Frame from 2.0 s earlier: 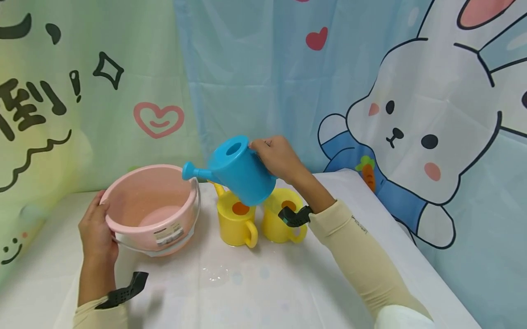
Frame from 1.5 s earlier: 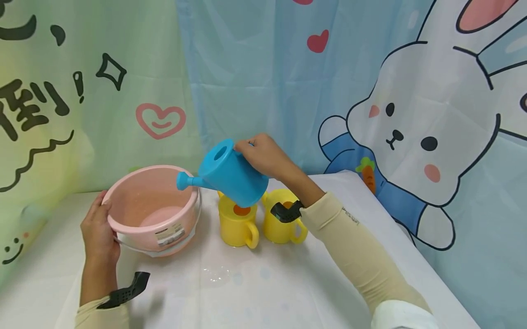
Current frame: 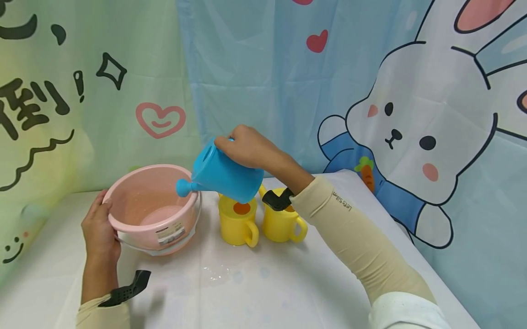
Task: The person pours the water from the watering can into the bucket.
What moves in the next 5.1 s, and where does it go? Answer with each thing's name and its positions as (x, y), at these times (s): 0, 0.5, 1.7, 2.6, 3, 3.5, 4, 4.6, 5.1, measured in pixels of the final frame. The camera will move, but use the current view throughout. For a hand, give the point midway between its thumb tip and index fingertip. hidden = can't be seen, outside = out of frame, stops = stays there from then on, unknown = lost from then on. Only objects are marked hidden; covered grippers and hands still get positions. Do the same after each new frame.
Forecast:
blue watering can: (227, 172) (228, 173) (222, 171) (223, 169) (222, 169) (222, 168) (217, 165) (212, 164) (210, 164)

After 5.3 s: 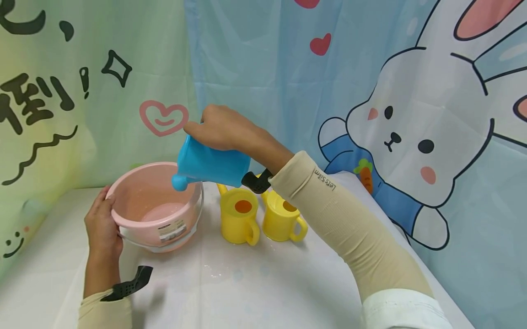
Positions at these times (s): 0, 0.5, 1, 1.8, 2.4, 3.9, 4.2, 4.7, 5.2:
blue watering can: (214, 162) (212, 161) (210, 160) (209, 159) (208, 161) (213, 161) (216, 159) (223, 152) (237, 151)
right hand: (208, 132) (204, 131) (201, 129) (201, 130) (201, 132) (233, 137) (245, 140) (262, 140) (274, 143)

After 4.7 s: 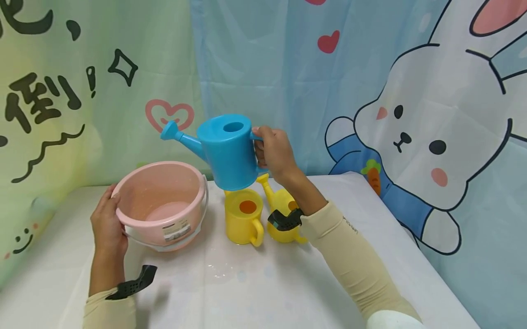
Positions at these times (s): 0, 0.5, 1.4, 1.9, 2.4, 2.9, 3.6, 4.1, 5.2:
blue watering can: (228, 152) (242, 151) (275, 150) (295, 154) (314, 163) (324, 173) (325, 190) (323, 197) (326, 204)
right hand: (267, 140) (280, 144) (311, 151) (329, 157) (344, 167) (351, 177) (348, 191) (344, 196) (349, 210)

